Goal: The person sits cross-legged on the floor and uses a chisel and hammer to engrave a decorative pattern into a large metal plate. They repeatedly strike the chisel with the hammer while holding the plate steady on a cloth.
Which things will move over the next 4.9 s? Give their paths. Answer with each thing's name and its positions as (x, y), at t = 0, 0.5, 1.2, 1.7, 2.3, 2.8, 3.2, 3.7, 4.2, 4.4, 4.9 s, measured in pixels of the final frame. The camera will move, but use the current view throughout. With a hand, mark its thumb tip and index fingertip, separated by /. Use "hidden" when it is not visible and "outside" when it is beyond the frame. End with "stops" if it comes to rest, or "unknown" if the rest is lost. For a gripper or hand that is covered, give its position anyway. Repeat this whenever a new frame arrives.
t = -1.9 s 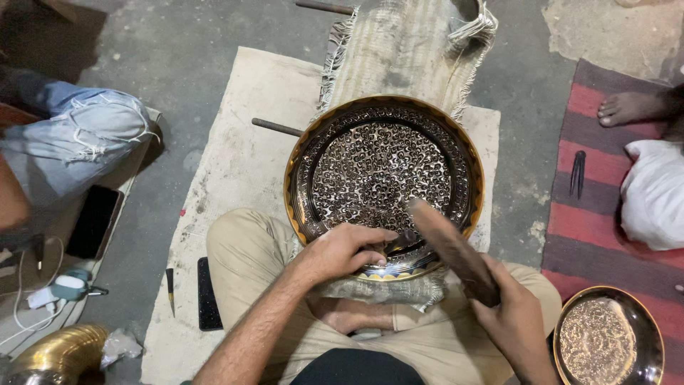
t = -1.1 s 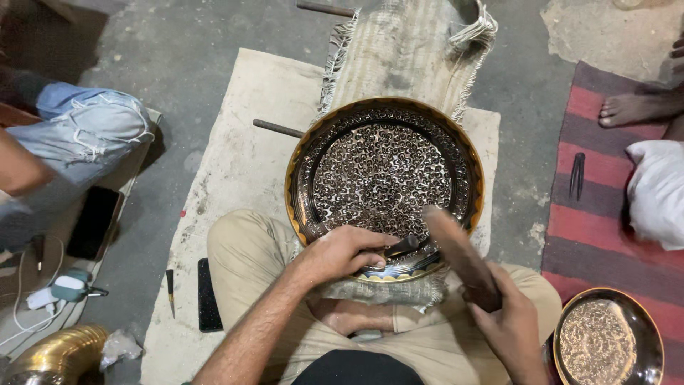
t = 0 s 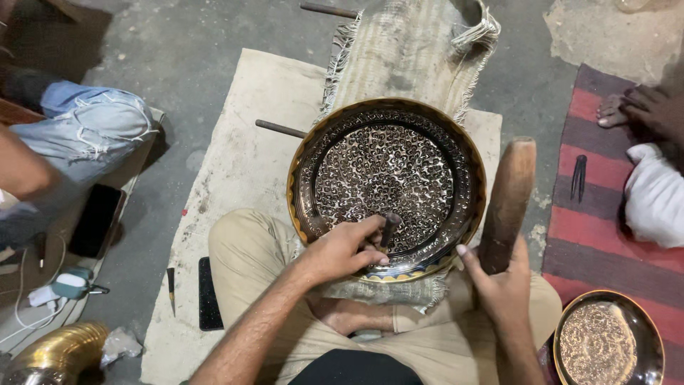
wooden mallet stick: (506, 209) (504, 226) (453, 239) (474, 230) (469, 249) (477, 251) (509, 255) (461, 267) (477, 269) (503, 267) (521, 234)
metal chisel: (387, 231) (396, 238) (396, 237) (401, 242) (402, 247) (404, 250) (404, 252) (404, 253) (403, 255) (390, 233) (391, 241)
left hand: (387, 259)/(385, 232) (390, 262)/(398, 228) (392, 262)/(400, 229) (393, 264)/(403, 233) (392, 266)/(404, 239) (390, 267)/(403, 240) (389, 268)/(404, 243) (389, 269)/(408, 244) (387, 270)/(405, 247) (385, 252)/(393, 223) (385, 262)/(393, 232)
right hand: (461, 250)/(489, 231) (462, 273)/(484, 254) (472, 283)/(481, 251) (468, 277)/(478, 244) (479, 293)/(488, 257) (474, 302)/(481, 270) (474, 294)/(492, 272) (475, 313)/(489, 275) (471, 317)/(483, 279) (477, 306)/(497, 282) (466, 275)/(481, 267)

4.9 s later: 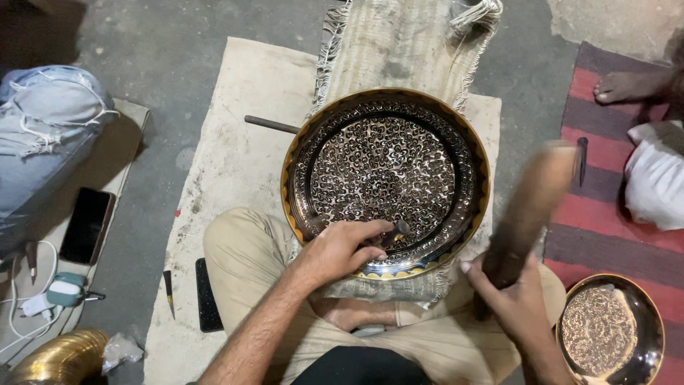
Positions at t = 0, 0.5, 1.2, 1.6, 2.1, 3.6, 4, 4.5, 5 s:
wooden mallet stick: (524, 222) (449, 234) (471, 208) (510, 221) (514, 234) (531, 212) (463, 234) (470, 244) (463, 241)
metal chisel: (391, 234) (389, 234) (313, 221) (377, 231) (397, 234) (403, 233) (403, 235) (399, 236) (406, 239)
left hand: (386, 256)/(392, 225) (386, 255)/(391, 226) (325, 241)/(322, 215) (378, 257)/(376, 222) (392, 258)/(395, 225) (395, 256)/(402, 224) stops
right hand: (468, 266)/(483, 257) (473, 278)/(482, 243) (441, 250)/(465, 229) (469, 263)/(491, 242) (483, 274)/(505, 245) (492, 253)/(519, 230) (489, 277)/(493, 235) (491, 288)/(503, 242) (492, 277)/(498, 233)

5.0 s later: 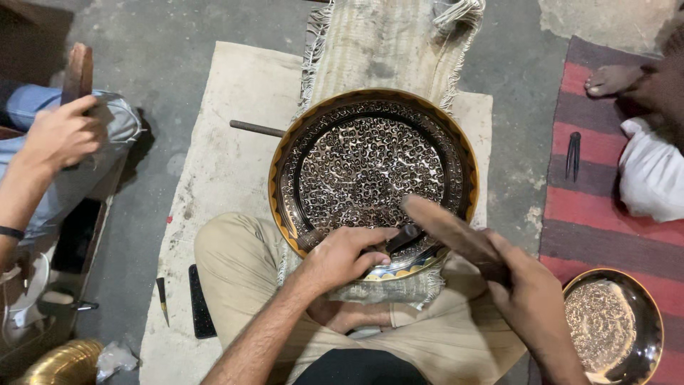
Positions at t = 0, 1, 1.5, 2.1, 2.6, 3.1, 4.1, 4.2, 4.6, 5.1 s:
wooden mallet stick: (457, 240) (458, 257) (458, 266) (478, 273) (480, 261) (536, 231) (488, 234) (440, 243) (457, 250) (459, 246)
metal chisel: (400, 240) (400, 245) (400, 247) (401, 249) (384, 227) (386, 235) (387, 238) (384, 240) (388, 239) (382, 237)
left hand: (388, 261)/(397, 229) (388, 264)/(401, 235) (388, 264)/(403, 238) (386, 264)/(402, 240) (380, 249)/(382, 216) (383, 254)/(387, 223) (382, 254)/(388, 225) (381, 256)/(387, 235) (382, 255)/(390, 229) (377, 255)/(383, 225)
right hand: (488, 275)/(493, 230) (486, 304)/(492, 258) (475, 308)/(487, 268) (475, 308)/(501, 270) (487, 306)/(511, 266) (480, 266)/(508, 240) (480, 275)/(510, 224) (484, 284)/(483, 236) (489, 288)/(491, 242) (490, 293)/(498, 242)

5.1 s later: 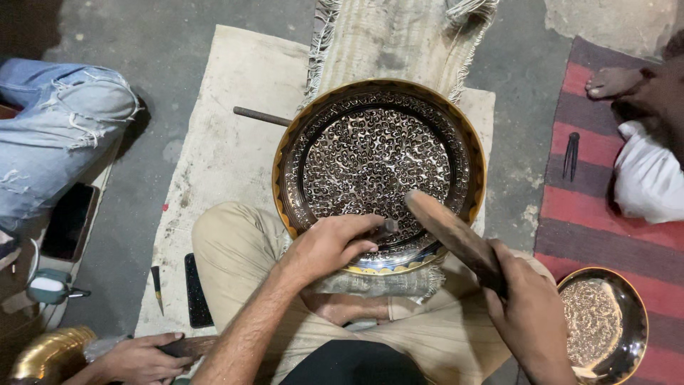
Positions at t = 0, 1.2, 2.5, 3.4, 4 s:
wooden mallet stick: (457, 242) (441, 241) (429, 235) (460, 241) (444, 253)
right hand: (486, 288)/(496, 239) (480, 288)/(480, 239) (459, 279)/(465, 233) (462, 286)/(481, 238) (483, 301)/(485, 252)

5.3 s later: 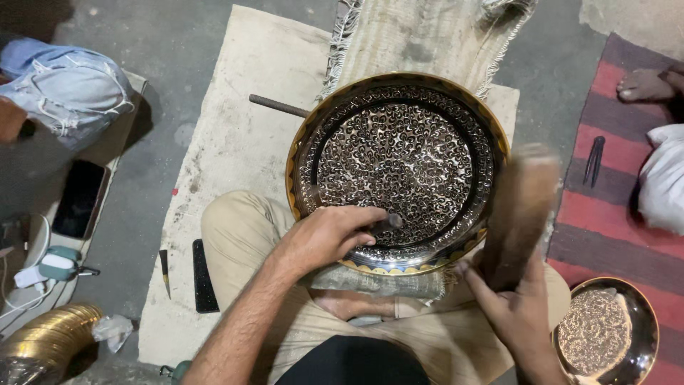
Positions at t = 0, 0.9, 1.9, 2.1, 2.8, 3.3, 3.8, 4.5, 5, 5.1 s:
wooden mallet stick: (517, 222) (443, 241) (481, 196) (507, 192) (480, 226) (446, 257) (503, 271) (479, 278) (454, 256) (513, 241)
metal chisel: (386, 225) (387, 228) (372, 208) (379, 216) (390, 236) (384, 244) (394, 246) (386, 245) (383, 241) (389, 240)
left hand: (375, 242)/(387, 212) (376, 243)/(391, 218) (369, 231)/(369, 192) (378, 242)/(378, 208) (381, 253)/(389, 224) (381, 256)/(387, 232) (383, 259)/(395, 232) (379, 256)/(388, 230) (377, 258)/(387, 232) (380, 254)/(390, 226)
right hand: (468, 266)/(502, 226) (461, 287)/(477, 238) (464, 244)/(499, 206) (486, 241)/(524, 205) (480, 281)/(512, 226) (488, 304)/(491, 252) (485, 312)/(511, 267) (499, 326)/(515, 273) (487, 295)/(495, 257) (475, 286)/(500, 254)

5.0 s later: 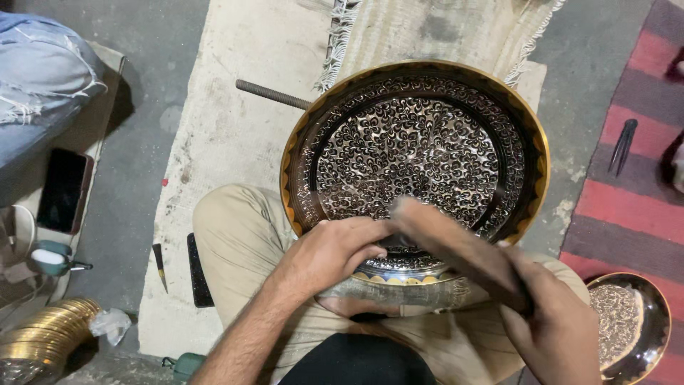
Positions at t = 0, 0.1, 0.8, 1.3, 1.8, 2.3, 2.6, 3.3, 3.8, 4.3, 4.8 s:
wooden mallet stick: (464, 255) (530, 242) (501, 258) (496, 265) (506, 262) (576, 233) (493, 242) (528, 245) (545, 258) (508, 271) (503, 278)
metal chisel: (389, 237) (396, 238) (396, 240) (398, 241) (400, 230) (421, 237) (422, 238) (427, 240) (430, 245) (432, 249) (430, 252)
left hand: (382, 256)/(393, 228) (385, 254)/(396, 223) (387, 253)/(398, 224) (384, 254)/(397, 225) (400, 258)/(400, 225) (405, 259)/(417, 225) (408, 258)/(418, 225) (412, 261)/(425, 228) (410, 264)/(425, 232) (414, 266)/(433, 234) (411, 267)/(431, 237)
right hand: (498, 296)/(510, 258) (486, 289)/(515, 256) (493, 301)/(514, 254) (496, 309)/(524, 256) (504, 319)/(538, 270) (528, 289)/(557, 246) (535, 296)/(548, 237) (530, 304)/(551, 253) (520, 305)/(544, 267) (523, 315)/(548, 272) (526, 322)/(543, 282)

